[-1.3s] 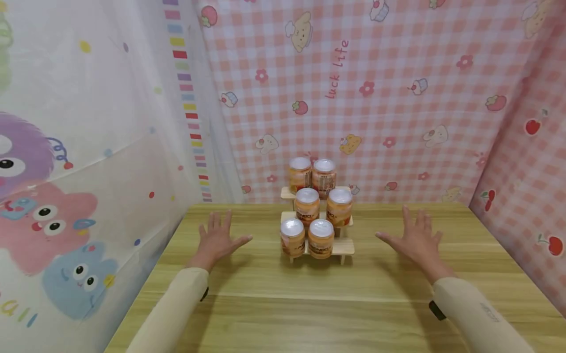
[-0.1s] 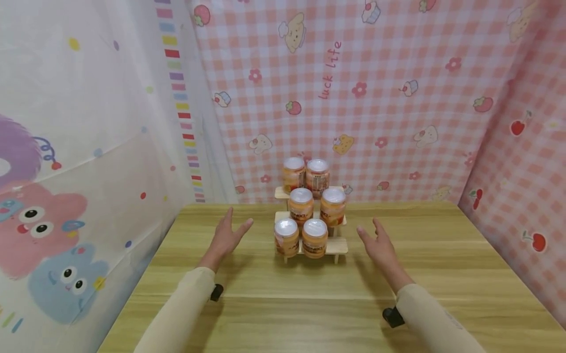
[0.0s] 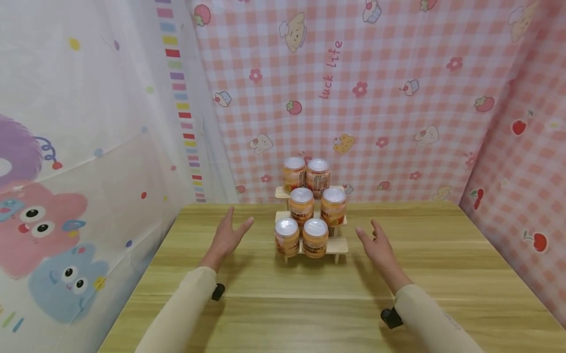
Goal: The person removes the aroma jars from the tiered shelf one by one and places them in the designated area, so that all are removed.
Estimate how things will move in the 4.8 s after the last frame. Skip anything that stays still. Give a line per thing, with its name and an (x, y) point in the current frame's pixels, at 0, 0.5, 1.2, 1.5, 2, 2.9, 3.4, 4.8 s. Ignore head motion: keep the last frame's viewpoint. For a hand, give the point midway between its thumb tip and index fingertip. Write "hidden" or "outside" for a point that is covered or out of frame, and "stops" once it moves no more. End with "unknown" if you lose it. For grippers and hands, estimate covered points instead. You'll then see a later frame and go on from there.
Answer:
orange jar with silver lid: (294, 174) (294, 174) (294, 174) (294, 174) (294, 174) (294, 174) (293, 173) (278, 167)
left hand: (242, 210) (244, 207) (251, 202) (255, 198) (264, 182) (274, 168) (288, 162) (278, 158)
right hand: (361, 221) (350, 230) (340, 243) stops

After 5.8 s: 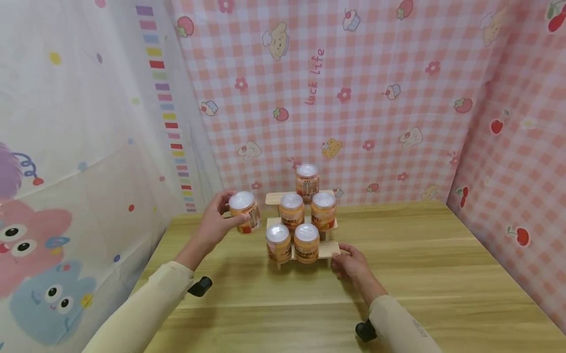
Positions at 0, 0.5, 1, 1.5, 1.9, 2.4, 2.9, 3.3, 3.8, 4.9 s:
orange jar with silver lid: (245, 212) (251, 238) (265, 266) (280, 280) (283, 286) stops
left hand: (244, 203) (249, 229) (263, 255) (279, 269) (282, 276) (280, 271) (268, 250) (266, 229) (270, 204) (293, 170)

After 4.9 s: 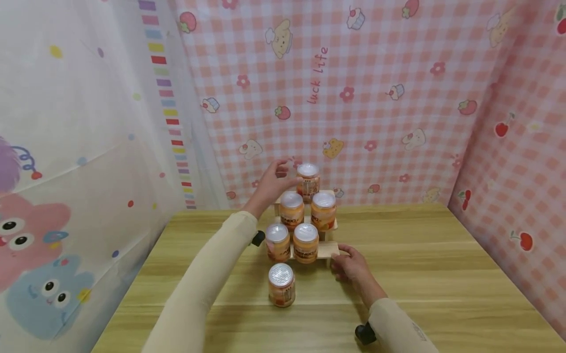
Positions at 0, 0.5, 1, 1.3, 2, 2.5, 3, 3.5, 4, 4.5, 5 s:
orange jar with silver lid: (308, 181) (307, 181) (308, 181) (308, 181) (292, 174) (264, 182) (244, 208) (235, 237) (244, 259) (250, 278) (252, 283)
left hand: (294, 169) (304, 170) (307, 173) (306, 172) (291, 167) (264, 175) (244, 200) (236, 228) (243, 251) (250, 267) (252, 273)

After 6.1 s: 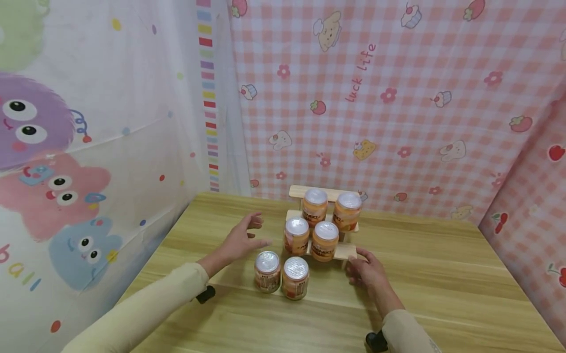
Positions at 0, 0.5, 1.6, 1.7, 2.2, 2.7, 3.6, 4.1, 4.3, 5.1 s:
orange jar with silver lid: (315, 206) (315, 206) (315, 206) (315, 206) (315, 205) (313, 204) (292, 187) (263, 201) (253, 211) (238, 258)
left hand: (267, 223) (277, 193) (311, 196) (312, 197) (313, 199) (311, 197) (291, 180) (261, 194) (252, 204) (237, 248)

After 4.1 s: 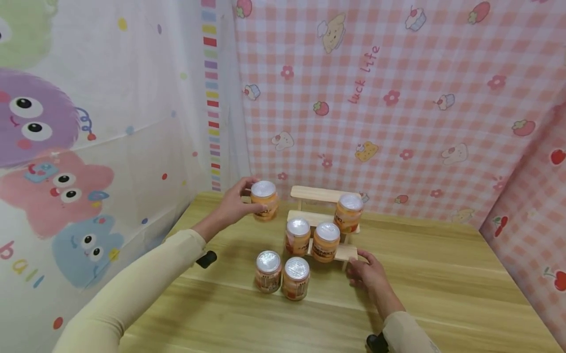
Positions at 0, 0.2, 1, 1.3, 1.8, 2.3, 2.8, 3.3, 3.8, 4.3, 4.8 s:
orange jar with silver lid: (264, 201) (255, 211) (239, 258) (239, 261) stops
left hand: (263, 194) (254, 203) (238, 247) (239, 251) (239, 236) (246, 216) (260, 188) (278, 173) (290, 178) (297, 185) (298, 189)
right hand: (348, 251) (348, 251) (348, 251) (348, 251) (349, 251) (349, 251) (349, 251) (349, 251) (373, 237) (367, 205) (354, 202)

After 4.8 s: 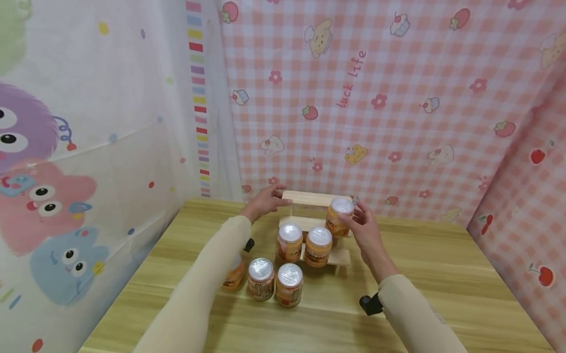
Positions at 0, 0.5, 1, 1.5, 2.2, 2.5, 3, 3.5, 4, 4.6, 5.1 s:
orange jar with silver lid: (340, 217) (339, 216) (342, 217) (346, 219) (361, 235) (357, 254) (333, 282) (320, 289) stops
right hand: (346, 206) (340, 207) (338, 208) (345, 209) (359, 226) (355, 245) (331, 272) (317, 279) (322, 274) (329, 257) (330, 238)

